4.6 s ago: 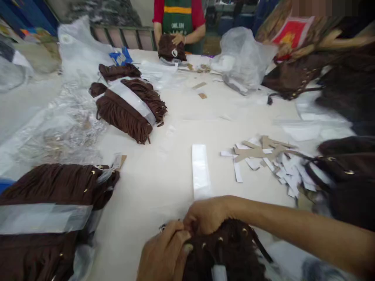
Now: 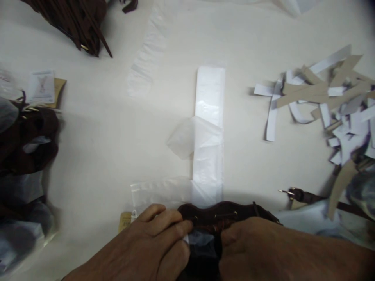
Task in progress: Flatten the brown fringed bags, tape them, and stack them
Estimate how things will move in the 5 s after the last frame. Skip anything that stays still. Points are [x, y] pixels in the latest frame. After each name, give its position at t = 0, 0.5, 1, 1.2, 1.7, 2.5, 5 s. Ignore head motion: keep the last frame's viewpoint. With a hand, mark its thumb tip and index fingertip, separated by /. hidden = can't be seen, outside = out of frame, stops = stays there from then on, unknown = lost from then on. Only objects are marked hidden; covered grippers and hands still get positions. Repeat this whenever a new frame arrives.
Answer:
brown fringed bag: [211, 242] [204, 241] [215, 255] [219, 278] outside outside [231, 275]
coiled strap in plastic wrap: [329, 248] [329, 248] [329, 248] [329, 248] [329, 248] outside hidden

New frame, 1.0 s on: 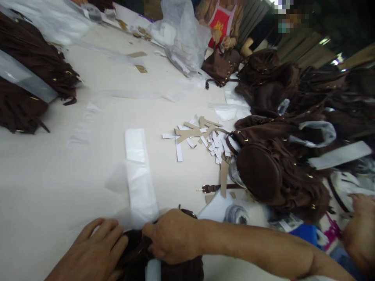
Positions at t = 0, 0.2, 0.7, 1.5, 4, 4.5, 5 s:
brown fringed bag: [155, 261] [158, 279] outside outside [151, 255] [148, 263] outside
coiled strap in plastic wrap: [236, 215] [236, 215] [236, 215] [248, 216] hidden hidden hidden
left hand: [118, 259]/[129, 247] [117, 266]/[140, 244] [163, 257]/[162, 238] outside [158, 245]/[160, 246] [157, 246]/[160, 241] [160, 253]/[158, 255]
right hand: [151, 253]/[148, 235] [180, 225]/[172, 209] [234, 241]/[223, 226] [263, 224]/[259, 210] [179, 280]/[164, 253] unknown

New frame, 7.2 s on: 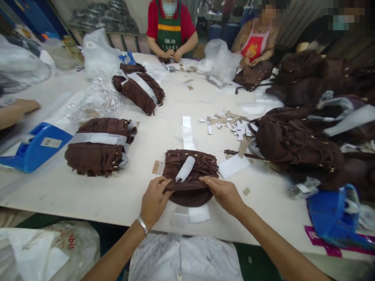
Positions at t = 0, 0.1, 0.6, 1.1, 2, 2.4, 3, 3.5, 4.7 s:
white foam sheet: [233, 165] [233, 165] [233, 165] [233, 165] [230, 166] [221, 224] [190, 203] [204, 206] [180, 209]
left hand: [169, 190]/[170, 180] [166, 188]/[172, 182] [162, 195]/[172, 187] [191, 205]/[205, 196] [189, 198]/[199, 186] [187, 195]/[193, 187] [174, 190]/[187, 184] [179, 203]/[191, 192] [167, 205]/[166, 189]
right hand: [211, 187]/[200, 179] [211, 188]/[201, 183] [211, 201]/[204, 194] [212, 204]/[205, 194] [238, 163]/[233, 161] [229, 223]/[224, 218] [193, 208]/[195, 210] [195, 205]/[197, 208] [200, 208]/[194, 195]

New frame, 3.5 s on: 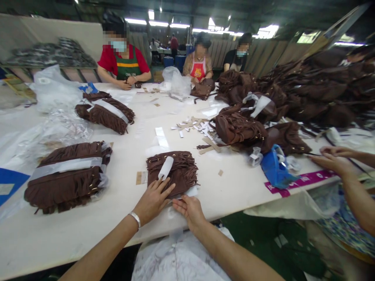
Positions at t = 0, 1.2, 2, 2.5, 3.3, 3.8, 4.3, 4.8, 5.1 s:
white foam sheet: [189, 193] [168, 200] [173, 199] [172, 199] [189, 195] stops
left hand: [168, 198]/[175, 185] [156, 202]/[152, 189] [156, 197]/[156, 205] [157, 198]/[157, 204] [182, 197]/[189, 182] [182, 194]/[191, 183] stops
right hand: [181, 193]/[183, 197] [187, 196]/[179, 187] [189, 195]/[178, 185] [190, 191]/[179, 184] [203, 189]/[196, 185] [201, 182]/[198, 176] [200, 185]/[198, 185] [200, 181]/[196, 176] [200, 183]/[197, 181]

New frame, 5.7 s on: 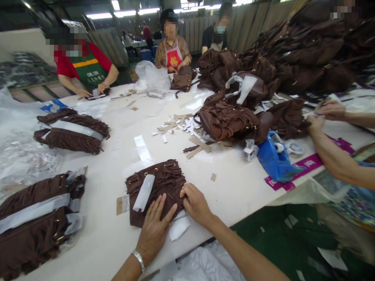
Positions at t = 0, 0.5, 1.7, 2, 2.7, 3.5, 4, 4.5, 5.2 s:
brown fringed bag: [155, 192] [156, 192] [150, 195] [151, 195] [154, 194] [151, 197] [155, 197] [153, 197] [148, 201]
left hand: [168, 218]/[176, 205] [166, 219]/[176, 206] [165, 220]/[173, 209] [167, 220]/[170, 209] [165, 220]/[174, 209] [159, 212]/[154, 197] [128, 236]/[126, 217] [172, 236]/[171, 212] [122, 229]/[122, 234]
right hand: [189, 200]/[182, 199] [189, 201]/[183, 203] [176, 204]/[169, 194] [158, 214]/[152, 204] [185, 175]/[184, 170] [161, 178]/[161, 166] [161, 178]/[161, 166] [163, 176]/[161, 166] [158, 180]/[158, 170]

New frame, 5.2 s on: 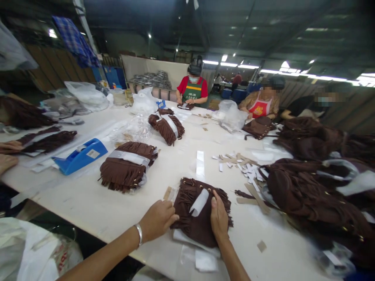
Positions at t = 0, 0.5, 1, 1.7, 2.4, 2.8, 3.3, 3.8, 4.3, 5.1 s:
left hand: [179, 216]/[175, 219] [192, 204]/[190, 200] [173, 201]/[168, 206] [185, 190]/[186, 188] [191, 194]/[189, 193] [174, 190]/[171, 195] [192, 201]/[203, 191] [200, 204]/[207, 196] [198, 207]/[206, 197] [200, 212]/[206, 200]
right hand: [214, 201]/[214, 192] [210, 201]/[212, 191] [207, 201]/[209, 191] [206, 201]/[208, 191] [207, 201]/[207, 192] [208, 201]/[207, 193] [210, 203]/[210, 191] [210, 210]/[208, 198] [209, 221]/[201, 207] [200, 230]/[201, 210]

